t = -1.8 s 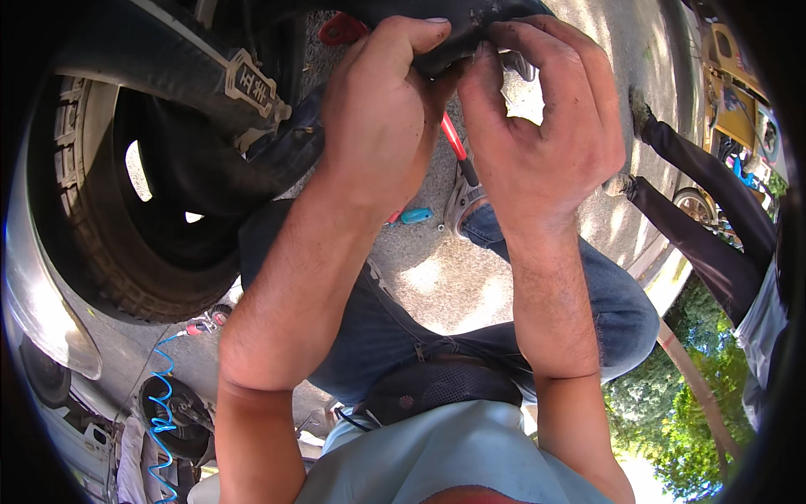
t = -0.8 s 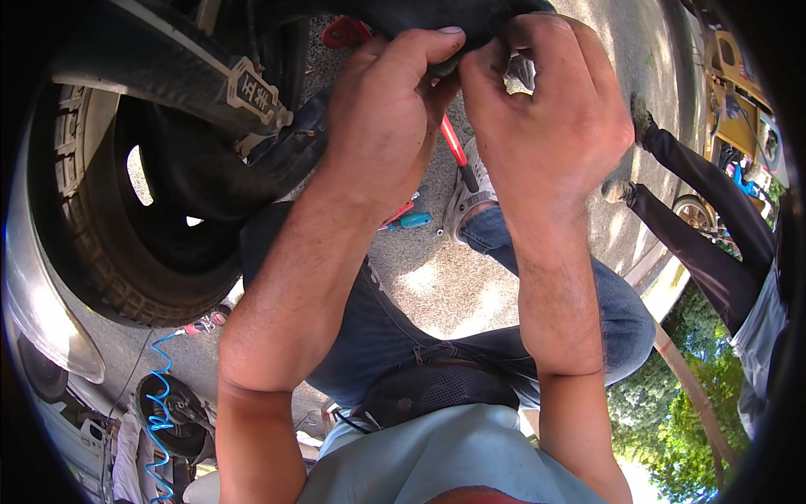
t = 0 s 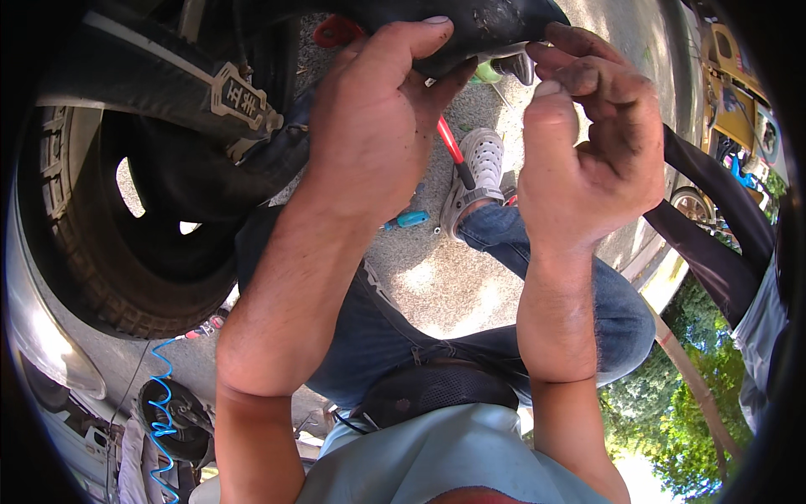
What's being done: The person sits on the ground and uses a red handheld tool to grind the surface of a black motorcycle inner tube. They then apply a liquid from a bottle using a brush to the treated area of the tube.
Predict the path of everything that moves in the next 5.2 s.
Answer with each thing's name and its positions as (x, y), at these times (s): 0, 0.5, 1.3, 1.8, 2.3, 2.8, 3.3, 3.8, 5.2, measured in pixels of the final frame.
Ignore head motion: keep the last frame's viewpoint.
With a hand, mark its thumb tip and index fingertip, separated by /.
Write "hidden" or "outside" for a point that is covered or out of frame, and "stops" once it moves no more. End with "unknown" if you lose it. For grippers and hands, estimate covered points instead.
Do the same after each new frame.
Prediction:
black rubber inner tube: (472, 23) (460, 34) (404, 4) (400, 13) stops
metal glue bottle: hidden hidden hidden hidden hidden outside outside outside (334, 144)
white bottle cap with brush: hidden hidden hidden hidden hidden outside outside hidden (453, 124)
left hand: (428, 20)/(454, 12) (436, 5)/outside (394, 15)/(447, 23) (346, 90)/(357, 88) (401, 481)/(394, 470) (395, 498)/(413, 477) outside unknown
right hand: (555, 71)/(570, 64) (558, 18)/outside (583, 18)/outside (579, 160)/(563, 151) (576, 400)/(564, 401) unknown

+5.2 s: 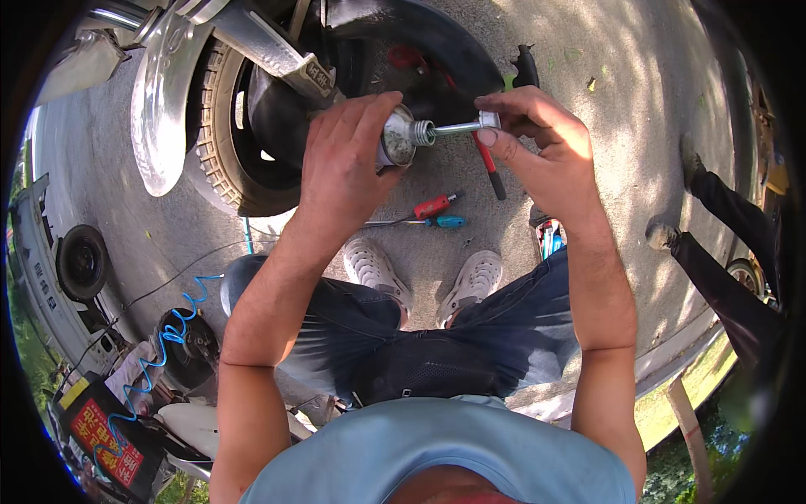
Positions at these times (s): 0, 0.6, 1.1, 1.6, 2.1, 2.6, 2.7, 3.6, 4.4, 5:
metal glue bottle: (388, 135) (390, 125) (402, 123) (394, 111) (396, 114) (401, 116) (405, 118) (403, 112) (401, 116) (434, 177)
white bottle cap with brush: (472, 123) (496, 117) (475, 126) (519, 112) (522, 114) (522, 120) (521, 113) (509, 124) (527, 109) (587, 86)
left hand: (394, 166)/(401, 101) (404, 152)/(400, 86) (402, 155)/(430, 91) (419, 136)/(411, 68) (407, 138)/(424, 73) (427, 138)/(423, 74) (429, 141)/(423, 75) (435, 139)/(418, 68) (429, 137)/(423, 73) (444, 191)/(439, 157)
right hand: (482, 139)/(480, 109) (513, 123)/(512, 97) (484, 151)/(486, 110) (550, 141)/(562, 100) (562, 130)/(564, 98) (566, 125)/(565, 94) (567, 123)/(566, 93) (550, 170)/(552, 149) (581, 110)/(568, 89) (635, 100)/(616, 84)

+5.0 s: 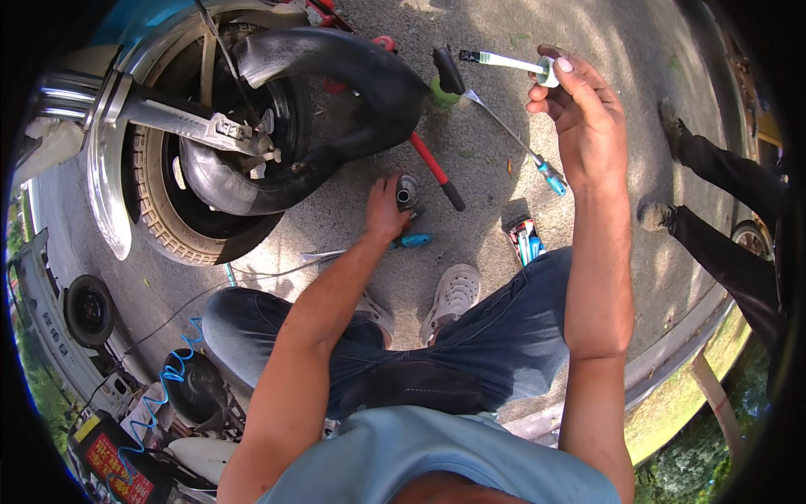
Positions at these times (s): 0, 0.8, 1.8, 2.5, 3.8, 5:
black rubber inner tube: (378, 82) (314, 104) (330, 100) (328, 96) stops
white bottle cap with brush: (519, 66) (522, 87) (401, 121) (374, 149) (364, 165) (384, 146)
left hand: (408, 208)/(397, 174) (372, 170)/(363, 146) (395, 168)/(382, 151) (394, 166)/(380, 151) (394, 166)/(384, 149) (397, 164)/(386, 145)
right hand: (566, 63)/(544, 52) (583, 110)/(570, 78) (414, 141)/(413, 110) (386, 166)/(374, 134) (395, 191)/(361, 165) (405, 164)/(402, 132)

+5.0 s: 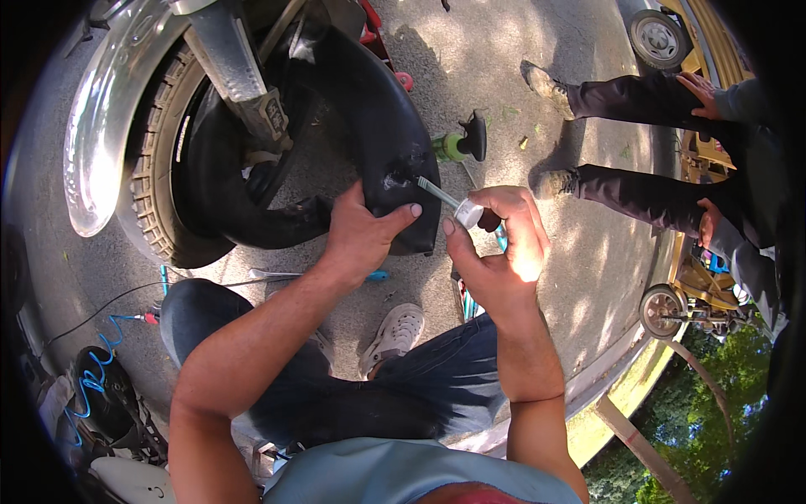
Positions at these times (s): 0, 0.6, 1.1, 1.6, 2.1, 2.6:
white bottle cap with brush: (447, 199) (469, 185) (453, 192) (423, 195) (441, 182) (464, 173)
right hand: (455, 220)/(477, 196) (468, 206)/(494, 188) (465, 233)/(456, 212) (442, 232)/(433, 212) (451, 227)/(444, 198) (461, 190)/(483, 172)

